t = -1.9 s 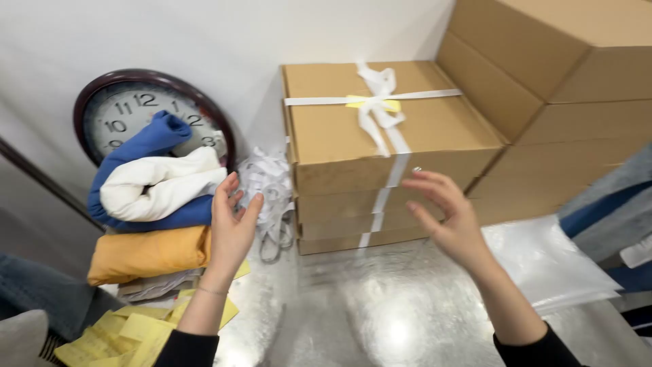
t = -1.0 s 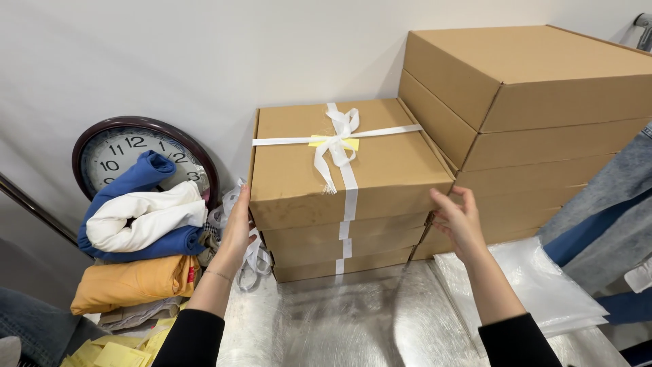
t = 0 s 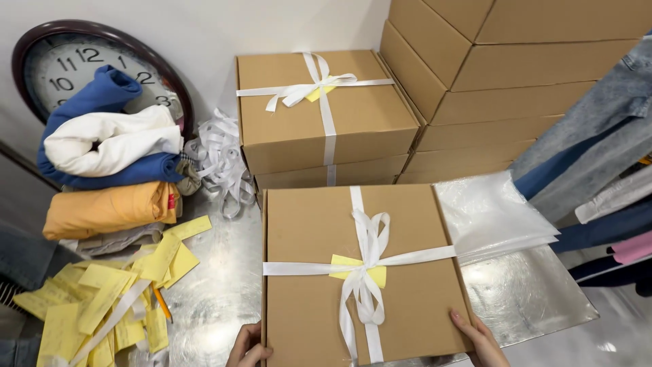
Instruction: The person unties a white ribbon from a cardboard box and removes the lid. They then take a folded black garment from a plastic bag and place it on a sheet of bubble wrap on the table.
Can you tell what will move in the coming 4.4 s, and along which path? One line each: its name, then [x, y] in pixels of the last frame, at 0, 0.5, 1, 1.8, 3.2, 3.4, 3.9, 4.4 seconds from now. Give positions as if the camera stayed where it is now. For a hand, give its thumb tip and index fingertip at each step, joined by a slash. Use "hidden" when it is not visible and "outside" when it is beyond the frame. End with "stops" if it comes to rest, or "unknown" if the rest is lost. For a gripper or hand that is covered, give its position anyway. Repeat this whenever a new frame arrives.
long white ribbon: [367, 266] [359, 273] [359, 273] [363, 276] [368, 270] [375, 274] [383, 263] [360, 269]
yellow paper note: [359, 271] [350, 278] [349, 276] [130, 286] stops
left hand: [267, 353]/[270, 332] [320, 266]/[318, 270] [329, 269]/[328, 266] [133, 309]/[118, 302] [328, 322]/[323, 311] [328, 317]/[325, 306] [375, 273]/[369, 267] [302, 257]/[282, 242]
right hand: [453, 312]/[451, 306] [440, 307]/[458, 283] [410, 283]/[412, 260] [361, 259]/[359, 242] [463, 223]/[464, 227] [513, 214]/[515, 220] [395, 259]/[397, 257] [368, 271]/[374, 273]

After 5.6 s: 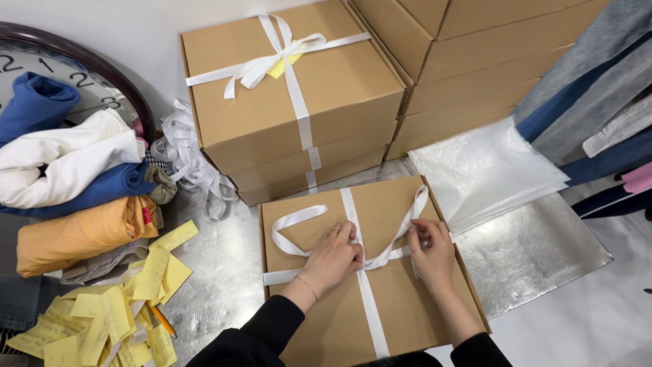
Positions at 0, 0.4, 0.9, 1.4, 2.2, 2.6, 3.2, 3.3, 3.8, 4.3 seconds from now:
long white ribbon: [365, 263] [362, 263] [349, 264] stops
left hand: [358, 265]/[354, 263] [358, 261]/[350, 263] [339, 269]/[334, 268] [341, 270]/[336, 268] [340, 271]/[335, 270] [340, 270]/[334, 270] [343, 269]/[338, 265] [342, 266]/[338, 265] [341, 264]/[338, 261] [334, 259]/[332, 254]
right hand: [412, 230]/[412, 224] [414, 229]/[415, 227] [391, 246]/[394, 245] [353, 272]/[353, 269] [354, 273]/[356, 271] [350, 269]/[355, 268] [353, 271]/[353, 261] [353, 271]/[354, 260] [352, 271]/[353, 266] [362, 258]/[355, 244]

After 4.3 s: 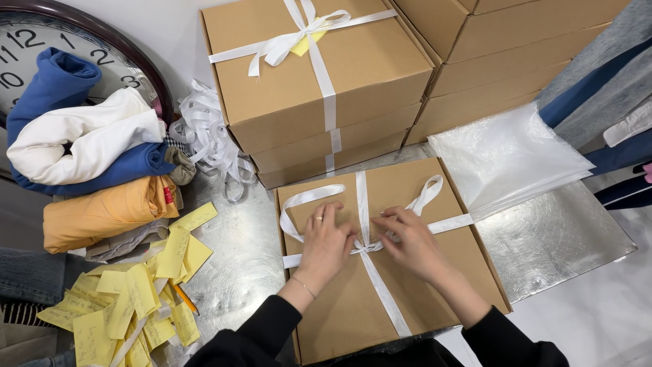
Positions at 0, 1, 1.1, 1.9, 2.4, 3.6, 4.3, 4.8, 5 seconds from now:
long white ribbon: [364, 248] [366, 248] [366, 246] [356, 248] [375, 230] [375, 238] [376, 238] [379, 236] [374, 242]
left hand: [352, 239]/[350, 234] [361, 243]/[359, 248] [360, 244]/[358, 247] [349, 247]/[346, 251] [373, 232]/[368, 232] [369, 238]/[365, 237] [369, 239]/[366, 237] [360, 241]/[357, 237] [373, 250]/[374, 237]
right hand: [381, 239]/[374, 225] [382, 253]/[378, 239] [382, 249]/[380, 235] [360, 253]/[355, 232] [383, 239]/[377, 229] [381, 239]/[380, 237] [383, 237]/[384, 238] [397, 240]/[395, 228] [385, 249]/[385, 241]

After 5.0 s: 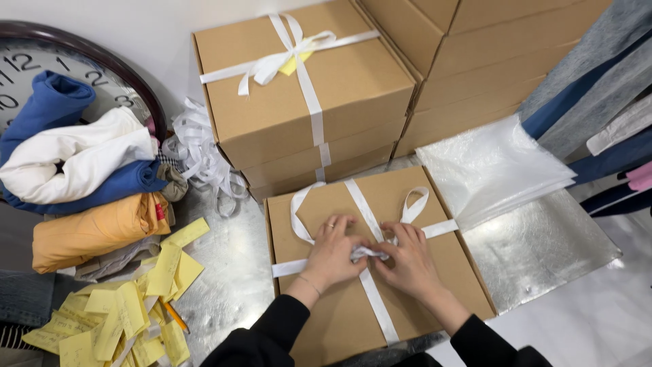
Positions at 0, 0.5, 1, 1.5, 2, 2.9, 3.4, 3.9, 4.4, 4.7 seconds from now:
long white ribbon: [367, 253] [359, 241] [325, 262] [322, 267] [343, 252] [369, 251] [363, 247] [369, 256] [362, 265] [371, 243]
left hand: [365, 261]/[365, 248] [333, 233]/[329, 232] [237, 260]/[246, 244] [185, 281]/[158, 272] [355, 290]/[322, 283] outside [265, 320]/[247, 291] [247, 290]/[258, 303] outside [236, 344]/[222, 360]
right hand: [377, 260]/[377, 252] [385, 245]/[394, 246] [519, 254]/[517, 202] [546, 280]/[560, 246] [377, 229]/[395, 224] [586, 195]/[590, 192] [371, 260]/[372, 239] [368, 257]/[375, 253] [371, 257]/[376, 252] [372, 247]/[375, 244]

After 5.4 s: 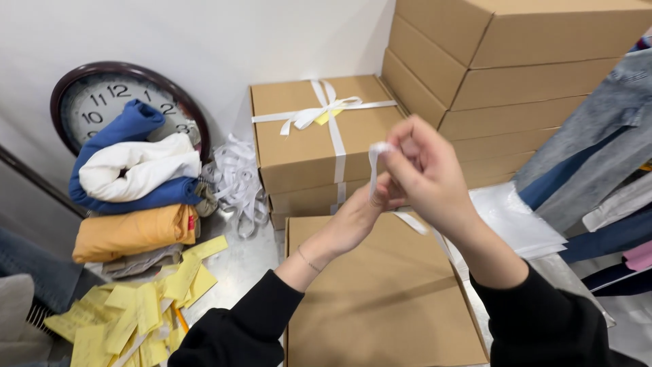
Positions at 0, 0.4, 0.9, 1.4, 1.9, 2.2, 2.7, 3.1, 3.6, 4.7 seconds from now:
long white ribbon: [379, 168] [444, 116] [460, 142] [433, 159] [481, 112] [517, 135] [480, 141] [412, 122] [477, 179] [438, 205]
left hand: [382, 181]/[422, 179] [410, 191]/[450, 222] [453, 125]/[454, 162] outside [272, 68]/[280, 96] [342, 221]/[308, 241] [456, 187]/[445, 201] [425, 86]/[398, 123] [570, 107]/[553, 129] [455, 242]/[454, 213]
right hand: [382, 148]/[384, 149] [473, 27]/[480, 40] [441, 147]/[446, 143] [462, 193]/[417, 245] [604, 118]/[595, 136] outside outside/[645, 36] [560, 196]/[570, 209] [447, 177]/[442, 162] [484, 210]/[478, 208]

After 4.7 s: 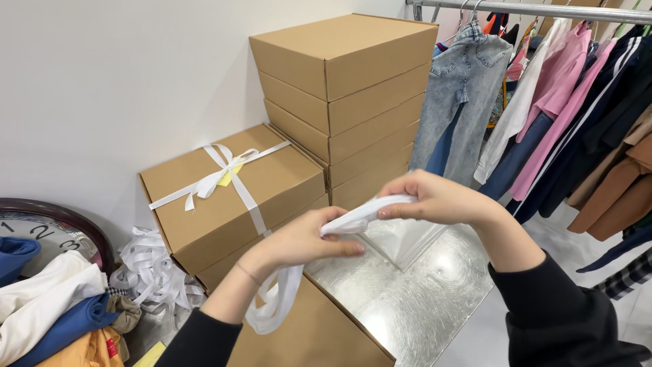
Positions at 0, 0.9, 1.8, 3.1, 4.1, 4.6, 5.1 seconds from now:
flat brown cardboard box: [295, 338] [295, 338] [295, 338] outside [277, 361] [277, 364] outside
long white ribbon: [346, 222] [294, 193] [249, 195] outside [131, 248] [148, 259] [148, 259]
left hand: [363, 252]/[359, 224] [251, 134]/[267, 147] [242, 158]/[234, 141] outside [144, 238]/[121, 236] outside/[154, 366] outside
right hand: [376, 215]/[371, 214] [336, 211]/[330, 203] [323, 262]/[332, 274] outside [278, 302]/[268, 279] [286, 294]/[278, 274] [332, 306]/[336, 272]

